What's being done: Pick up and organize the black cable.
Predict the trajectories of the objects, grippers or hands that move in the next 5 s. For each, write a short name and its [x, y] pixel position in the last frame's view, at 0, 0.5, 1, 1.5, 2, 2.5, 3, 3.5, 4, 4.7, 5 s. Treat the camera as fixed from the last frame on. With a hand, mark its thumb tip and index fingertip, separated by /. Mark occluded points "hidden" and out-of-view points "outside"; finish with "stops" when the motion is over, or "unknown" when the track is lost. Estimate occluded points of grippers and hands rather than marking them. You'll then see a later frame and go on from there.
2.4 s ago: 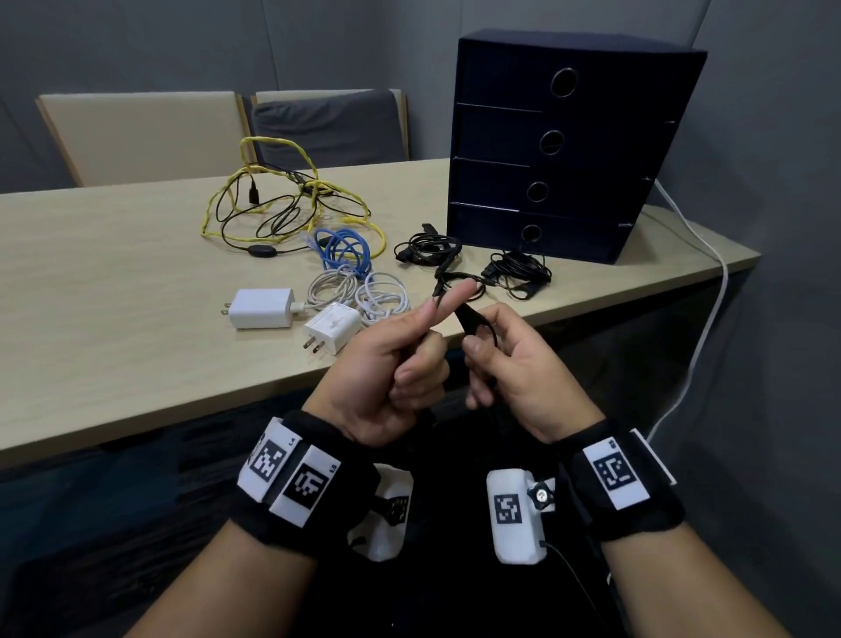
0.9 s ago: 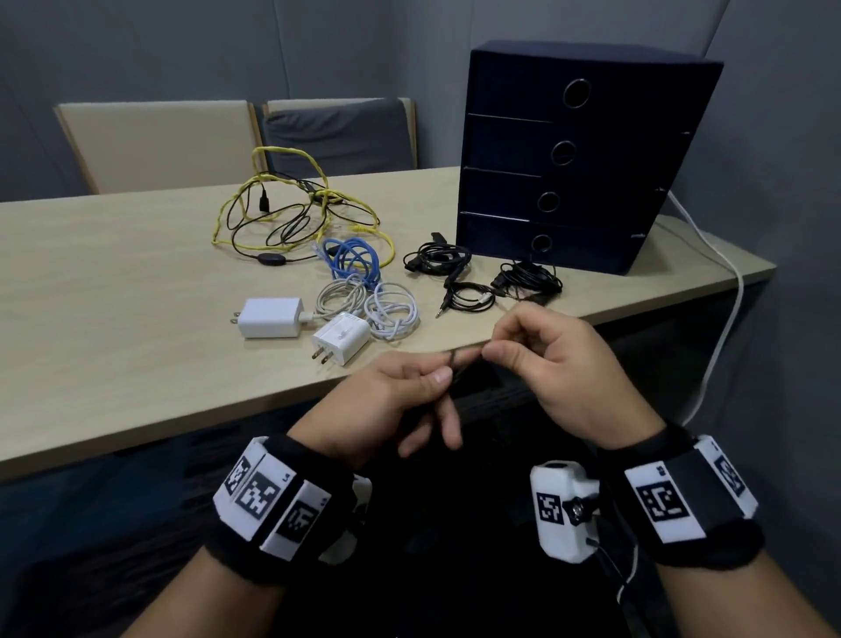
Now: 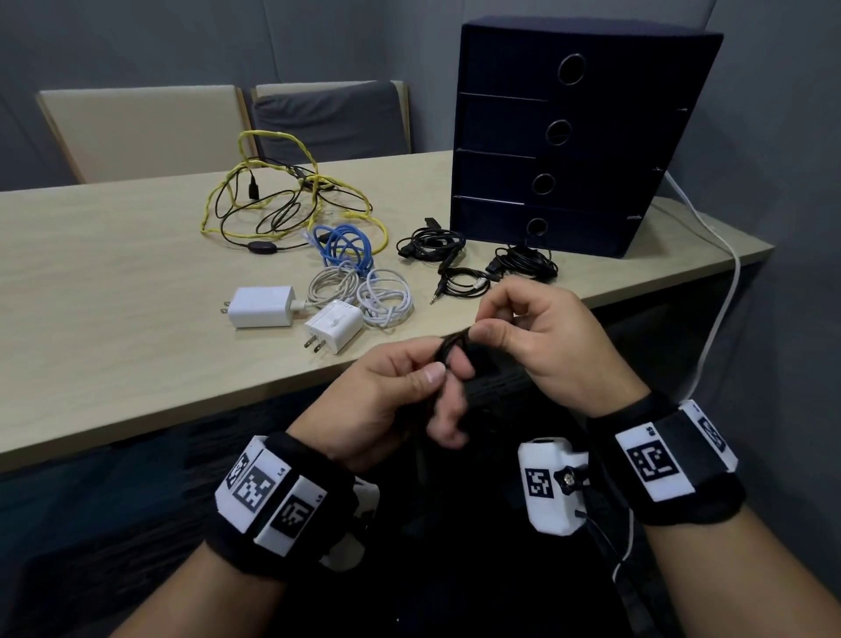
black cable with red button: [449, 350] [397, 339] [412, 335] [443, 342] [416, 298] [381, 309] [472, 342] [449, 305] [390, 299] [479, 363] [478, 333]
left hand: [460, 366]/[477, 363] [384, 299]/[388, 249] [424, 326]/[431, 283] [444, 348]/[485, 341] [382, 258]/[419, 231] [362, 259]/[342, 212] [464, 351]/[502, 334] [434, 287]/[484, 258] [364, 250]/[369, 217] [471, 360]/[508, 372] [464, 324]/[486, 327]
right hand: [463, 326]/[482, 330] [481, 390]/[483, 418] [479, 370]/[483, 377] [466, 295]/[485, 307] [482, 334]/[478, 370] [469, 442]/[484, 464] [512, 293]/[523, 304] [505, 293]/[508, 331] [461, 423]/[469, 447] [517, 288]/[529, 303] [507, 272]/[513, 302]

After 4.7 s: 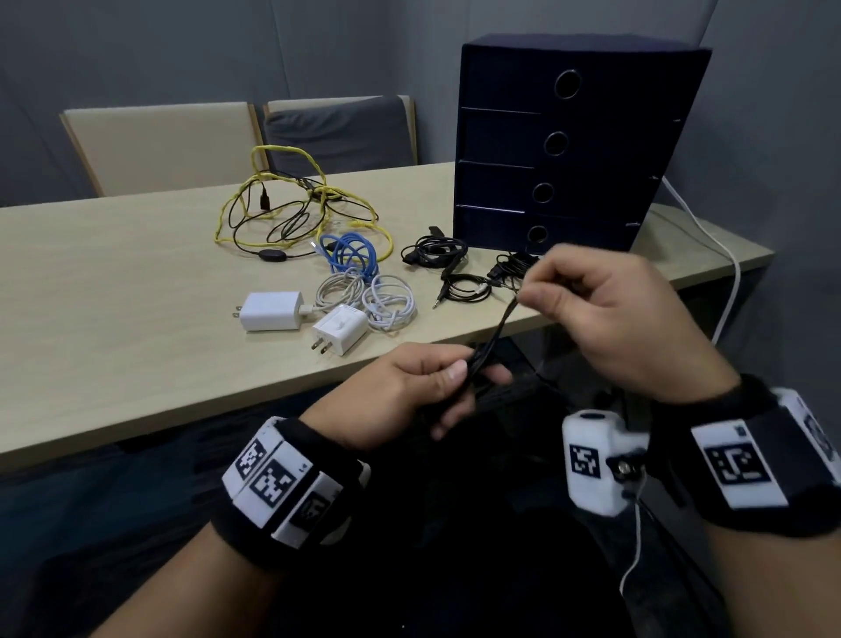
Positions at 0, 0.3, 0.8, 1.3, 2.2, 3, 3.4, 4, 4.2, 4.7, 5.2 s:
black cable with red button: [476, 362] [474, 333] [424, 337] [454, 384] [474, 402] [454, 385] [460, 384] [462, 380] [462, 379] [452, 384] [450, 370]
left hand: [468, 359]/[504, 371] [460, 323]/[481, 327] [401, 301]/[419, 282] [457, 384]/[469, 385] [450, 372]/[460, 365] [413, 347]/[422, 353] [427, 358]/[436, 360] [435, 352]/[443, 353] stops
right hand: [511, 290]/[522, 304] [503, 276]/[509, 305] [451, 386]/[448, 404] [463, 416]/[470, 424] [461, 367]/[470, 366] [498, 408]/[501, 428] [507, 365]/[499, 375] [473, 366]/[465, 366] [473, 371]/[483, 355] [430, 405]/[431, 370] [454, 361]/[468, 372]

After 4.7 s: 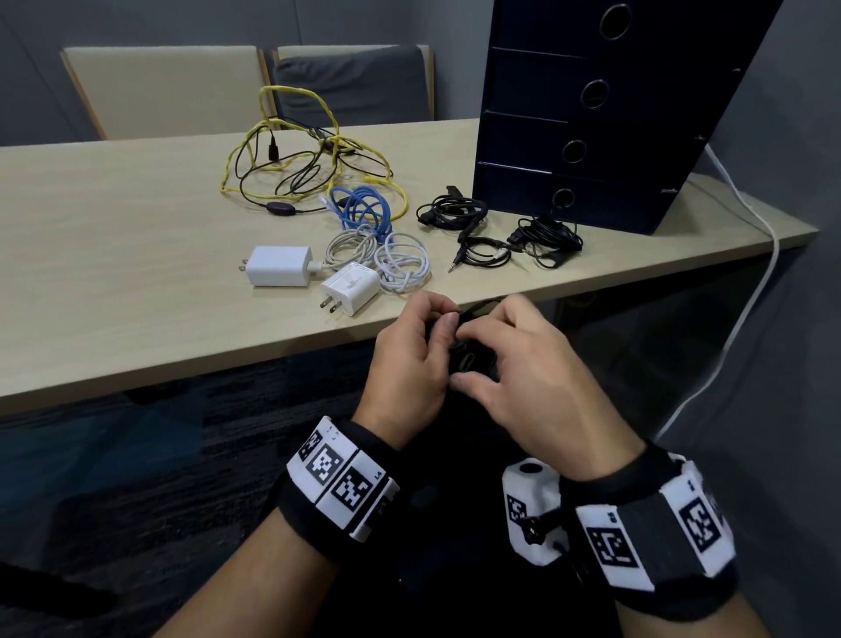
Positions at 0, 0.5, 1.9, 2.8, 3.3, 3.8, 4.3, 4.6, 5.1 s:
black cable with red button: [468, 350] [466, 335] [473, 338] [467, 337] [481, 339] [481, 339] [476, 337] [470, 332] [475, 341]
left hand: [449, 314]/[457, 316] [451, 314]/[458, 314] [431, 287]/[438, 299] [424, 283]/[429, 301] [445, 296]/[451, 314] [442, 295]/[448, 309] [438, 289]/[450, 296] [434, 278]/[446, 303] [449, 292]/[453, 330]
right hand: [444, 371]/[447, 334] [472, 326]/[487, 338] [499, 374]/[500, 366] [497, 356]/[496, 374] [500, 319]/[478, 320] [477, 335]/[456, 319] [484, 336]/[466, 313] [485, 342]/[460, 327] [478, 330]/[490, 318]

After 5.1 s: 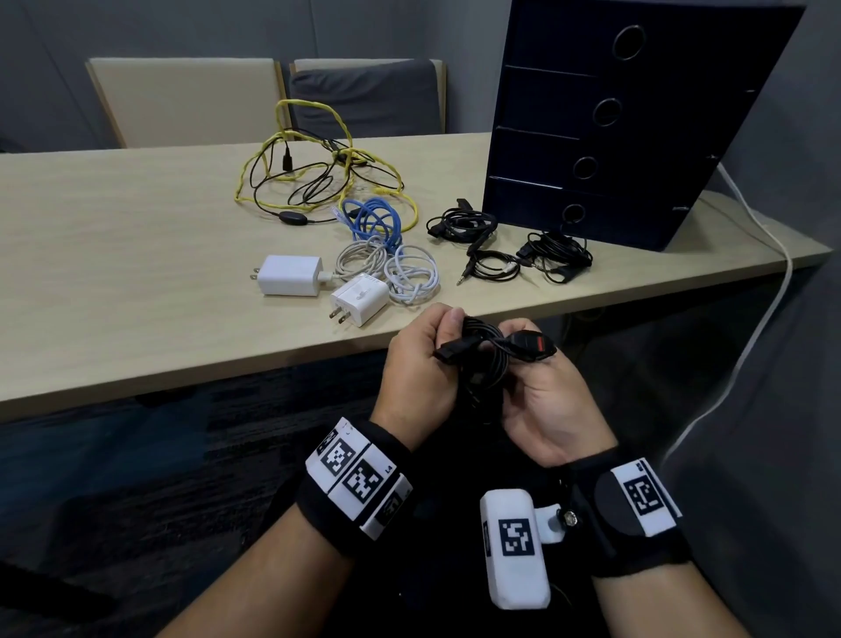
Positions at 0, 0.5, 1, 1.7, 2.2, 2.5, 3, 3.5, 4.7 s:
black cable with red button: [484, 355] [484, 357] [461, 371] [432, 371] [462, 387] [453, 391] [457, 384] [443, 363] [457, 360]
left hand: [458, 306]/[461, 344] [452, 302]/[459, 338] [419, 318]/[427, 351] [402, 332]/[412, 356] [439, 352]/[447, 369] [420, 352]/[433, 365] [428, 350]/[440, 358] [397, 337]/[411, 358] [413, 343]/[430, 352]
right hand: [486, 345]/[499, 333] [486, 357]/[485, 330] [467, 391]/[479, 365] [432, 401]/[436, 366] [450, 403]/[456, 383] [444, 416]/[446, 401] [465, 403]/[461, 387] [503, 412]/[512, 399] [483, 404]/[486, 388]

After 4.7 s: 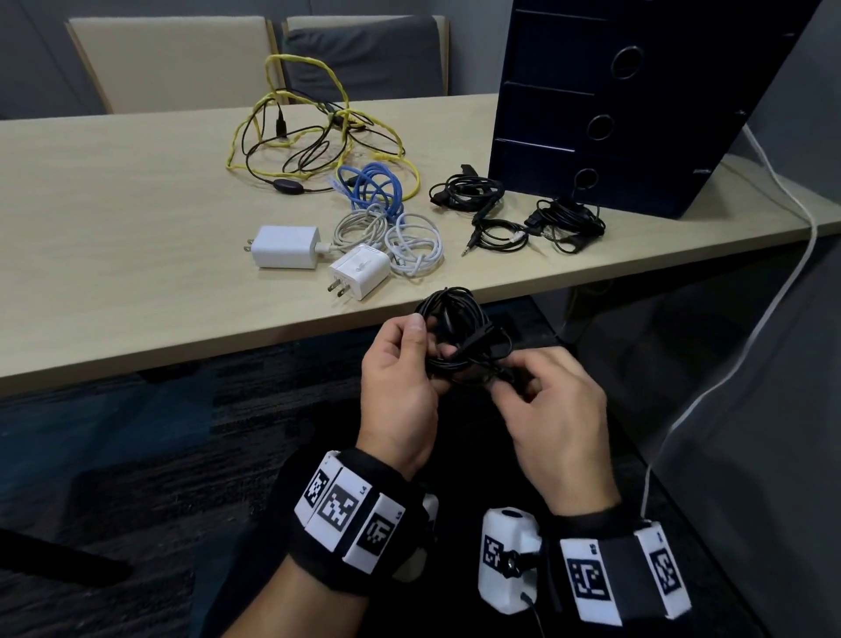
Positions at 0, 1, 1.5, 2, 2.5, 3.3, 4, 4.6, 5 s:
black cable with red button: [461, 334] [465, 323] [464, 324] [469, 331] [477, 331] [489, 347] [354, 259] [183, 259] [184, 274]
left hand: [415, 316]/[434, 326] [424, 309]/[439, 313] [425, 304]/[444, 317] [432, 304]/[453, 314] [438, 304]/[457, 313] [463, 313]/[480, 300] [317, 246]/[317, 228] [150, 249]/[145, 237] [152, 246]/[143, 245]
right hand: [489, 379]/[492, 363] [505, 346]/[511, 329] [479, 364]/[493, 344] [498, 369]/[497, 346] [503, 360]/[510, 341] [517, 336]/[513, 327] [358, 243]/[370, 208] [178, 236]/[200, 216] [199, 232]/[214, 234]

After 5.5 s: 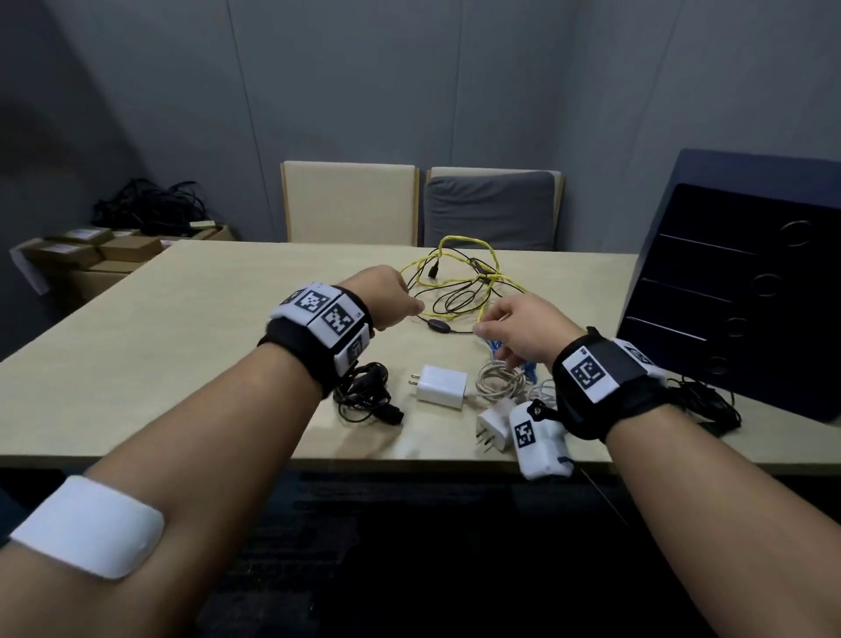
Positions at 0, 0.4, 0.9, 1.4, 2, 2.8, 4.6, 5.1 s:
black cable with inline control: [453, 296] [453, 296] [460, 294] [459, 282] [428, 237] [470, 234] [477, 192] hidden
yellow cable: [470, 276] [470, 276] [470, 276] [489, 284] [475, 294] [482, 301] stops
left hand: [421, 301]/[405, 303] [446, 288]/[428, 275] [451, 321]/[447, 292] [466, 268]/[459, 276] [384, 147]/[395, 157] [437, 132]/[437, 157] [447, 170]/[455, 153] unknown
right hand: [474, 325]/[484, 332] [501, 307]/[511, 314] [500, 295]/[510, 297] [499, 287]/[498, 255] [499, 316]/[495, 283] [532, 291]/[530, 296] [606, 127]/[605, 150] unknown

